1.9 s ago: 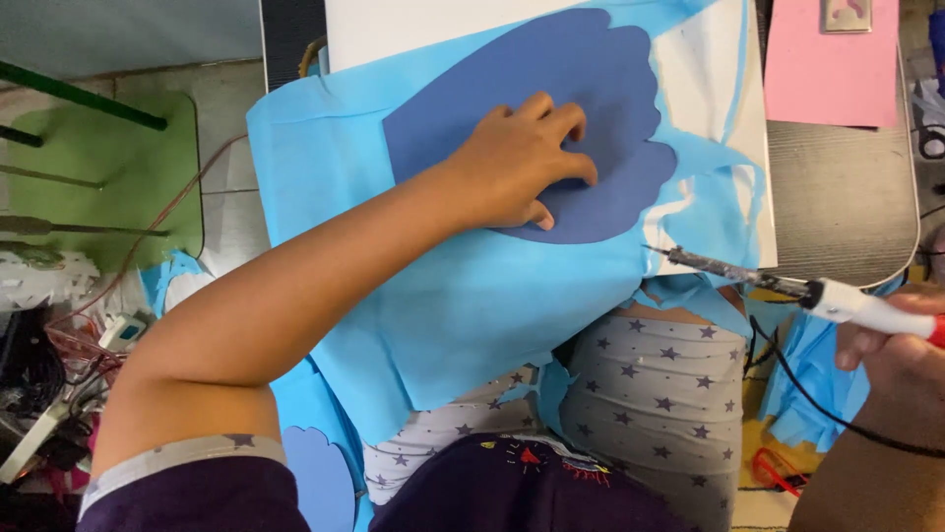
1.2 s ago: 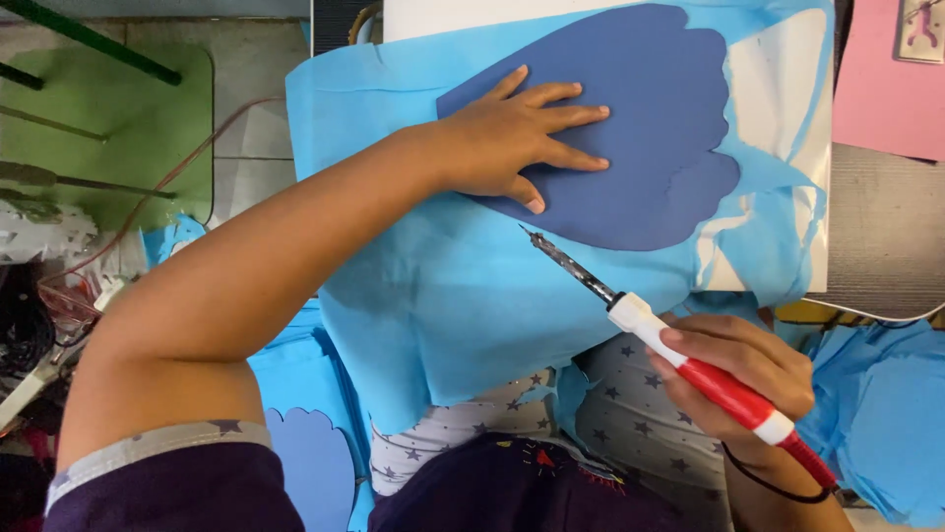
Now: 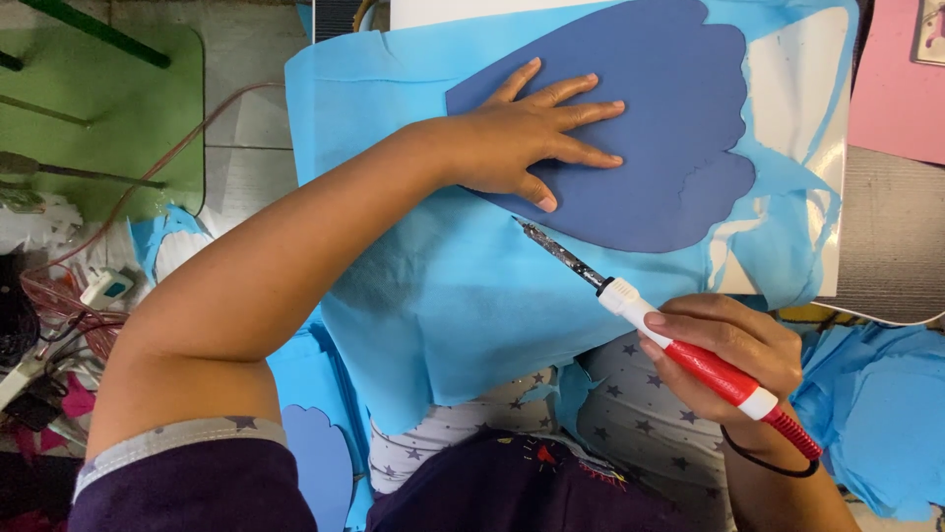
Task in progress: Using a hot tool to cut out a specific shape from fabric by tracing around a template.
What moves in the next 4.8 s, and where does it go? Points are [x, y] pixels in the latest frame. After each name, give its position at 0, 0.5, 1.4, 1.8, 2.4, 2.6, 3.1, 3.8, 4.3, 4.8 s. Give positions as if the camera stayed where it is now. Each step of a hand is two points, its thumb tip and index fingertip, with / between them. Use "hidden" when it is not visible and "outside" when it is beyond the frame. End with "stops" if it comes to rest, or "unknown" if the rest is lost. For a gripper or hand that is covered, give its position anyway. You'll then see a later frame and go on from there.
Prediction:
red and white soldering iron: [651, 324] [656, 325] [661, 327] [712, 344] [701, 338] [678, 335] [746, 353] [740, 349] [771, 357] [837, 346]
left hand: [548, 208]/[617, 161] [545, 210]/[618, 161] [545, 210]/[617, 165] [548, 211]/[620, 168] [570, 210]/[641, 161] [571, 211]/[646, 159] [602, 220]/[652, 164] [602, 222]/[666, 158] [617, 227]/[664, 160] [640, 232]/[671, 161]
right hand: [643, 336]/[654, 322] [652, 341]/[661, 326] [657, 341]/[666, 325] [703, 357]/[719, 344] [689, 355]/[702, 340] [675, 350]/[683, 337] [733, 361]/[743, 348] [725, 360]/[738, 342] [761, 370]/[770, 354] [823, 368]/[833, 349]

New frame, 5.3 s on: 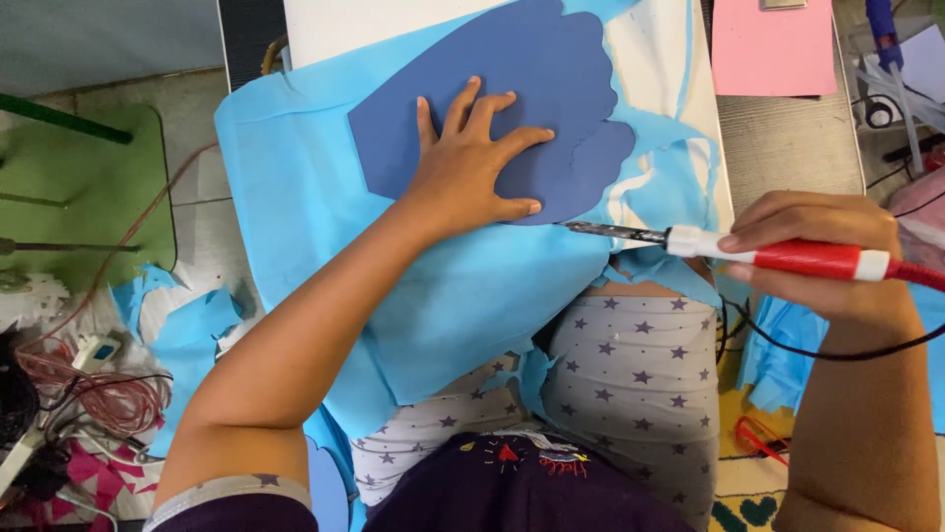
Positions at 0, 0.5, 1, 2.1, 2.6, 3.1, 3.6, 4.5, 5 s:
red and white soldering iron: [729, 248] [853, 252] [626, 304] [492, 270] [483, 262] [446, 252] [447, 255] [421, 280] [429, 274]
left hand: [537, 209]/[551, 137] [493, 190]/[529, 131] [466, 190]/[482, 131] [381, 178]/[446, 134] stops
right hand: [722, 277]/[725, 251] [879, 294]/[868, 246] [621, 321]/[633, 292] [487, 282]/[493, 265] [479, 274]/[487, 258] [443, 266]/[446, 251] [445, 269]/[445, 252] [427, 293]/[414, 281] [436, 286]/[422, 275]

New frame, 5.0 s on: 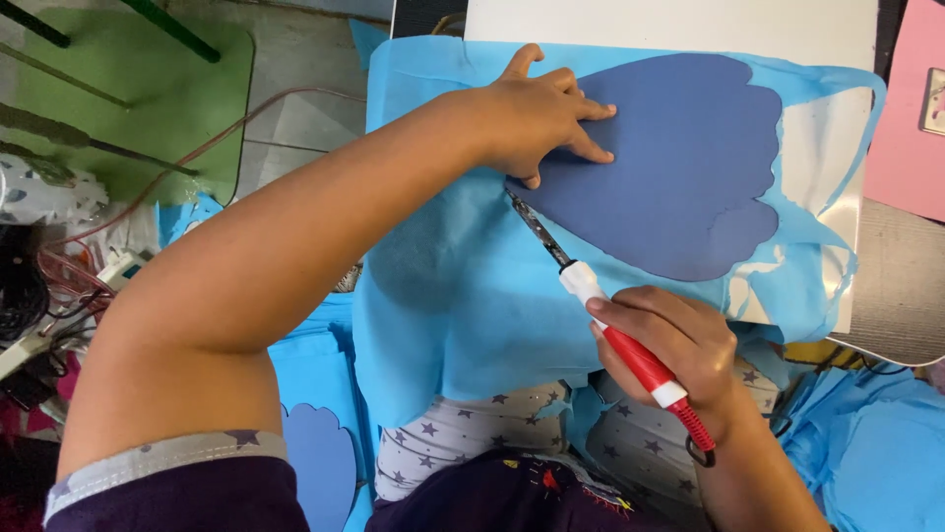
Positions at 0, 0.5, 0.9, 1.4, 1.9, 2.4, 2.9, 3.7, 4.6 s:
red and white soldering iron: [601, 310] [640, 318] [642, 314] [630, 311] [685, 328] [888, 398] outside outside outside
left hand: [524, 188]/[604, 163] [523, 185]/[605, 163] [522, 183]/[606, 165] [526, 184]/[607, 165] [525, 185]/[608, 164] [535, 192]/[612, 165] [571, 228]/[637, 207] [657, 277]/[606, 144] [654, 275]/[589, 145]
right hand: [601, 323]/[597, 310] [637, 330]/[639, 320] [637, 328]/[639, 314] [626, 320]/[627, 307] [673, 340]/[681, 322] [895, 432]/[915, 394] outside outside outside

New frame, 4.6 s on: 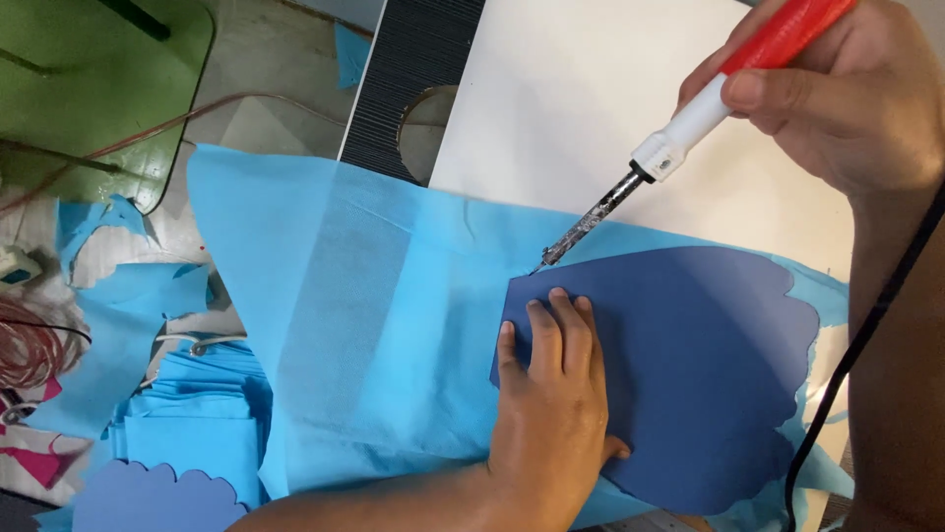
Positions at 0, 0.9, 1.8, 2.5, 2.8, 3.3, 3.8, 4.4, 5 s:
red and white soldering iron: [694, 121] [692, 146] [724, 161] [738, 163] [798, 159] [710, 165] [710, 180] [779, 165] [779, 169]
left hand: [623, 452]/[577, 299] [622, 455]/[580, 304] [622, 456]/[579, 308] [619, 454]/[589, 302] [620, 453]/[610, 306] [623, 453]/[610, 306] [624, 454]/[609, 309] [613, 451]/[604, 303] [604, 425]/[618, 303]
right hand: [731, 89]/[721, 68] [727, 127]/[719, 103] [769, 148]/[761, 119] [784, 160]/[779, 122] [842, 144]/[834, 119] [749, 160]/[752, 127] [744, 180]/[753, 143] [822, 156]/[818, 126] [821, 160]/[847, 137]

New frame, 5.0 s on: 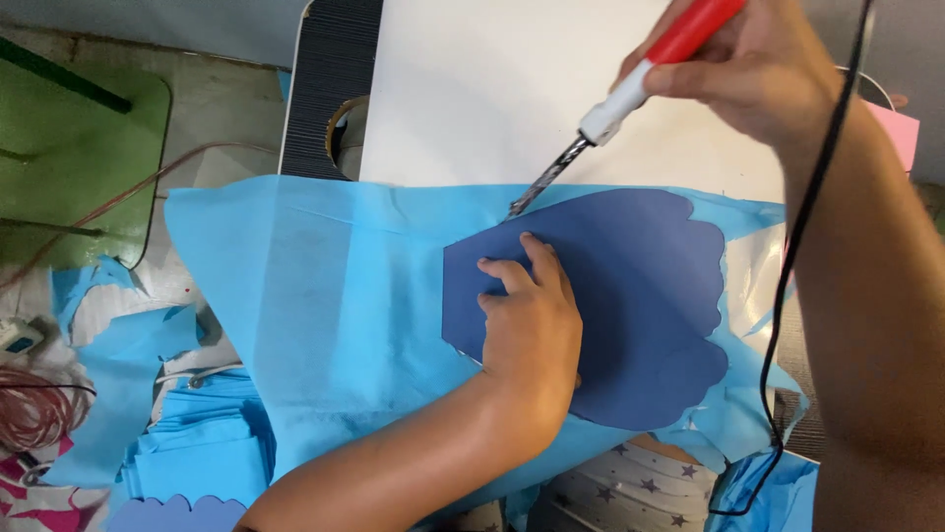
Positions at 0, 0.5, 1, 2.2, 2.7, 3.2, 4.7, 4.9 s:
red and white soldering iron: [623, 99] [691, 82] [677, 85] [680, 87] [726, 76] [700, 81] [763, 81] [772, 76]
left hand: [559, 363]/[541, 247] [606, 358]/[554, 247] [605, 360]/[579, 239] [603, 359]/[570, 246] [603, 364]/[580, 241] [606, 361]/[594, 238] [601, 371]/[594, 219] [594, 361]/[597, 223]
right hand: [650, 84]/[662, 61] [713, 71]/[716, 53] [705, 69]/[698, 56] [704, 72]/[706, 55] [748, 64]/[748, 49] [723, 66]/[720, 46] [788, 64]/[798, 48] [796, 59]/[804, 48]

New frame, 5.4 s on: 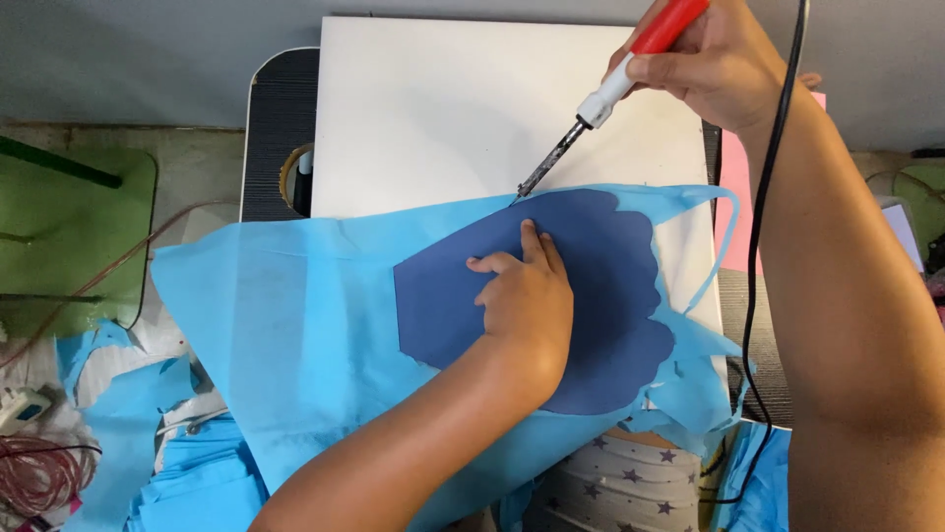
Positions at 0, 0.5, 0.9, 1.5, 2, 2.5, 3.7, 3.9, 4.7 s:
red and white soldering iron: [614, 87] [591, 91] [590, 94] [634, 83] [591, 101] [645, 88] [660, 88] [682, 85] [696, 88]
left hand: [519, 317]/[540, 237] [526, 329]/[541, 236] [523, 320]/[540, 236] [523, 314]/[539, 233] [516, 314]/[538, 233] [525, 323]/[536, 235] [537, 319]/[554, 233] [541, 313]/[561, 221] [616, 340]/[571, 222]
right hand: [633, 70]/[637, 49] [605, 76]/[612, 49] [603, 74]/[609, 54] [646, 67]/[658, 48] [604, 83]/[611, 60] [662, 68]/[674, 47] [682, 70]/[689, 56] [703, 72]/[708, 58] [715, 73]/[723, 59]

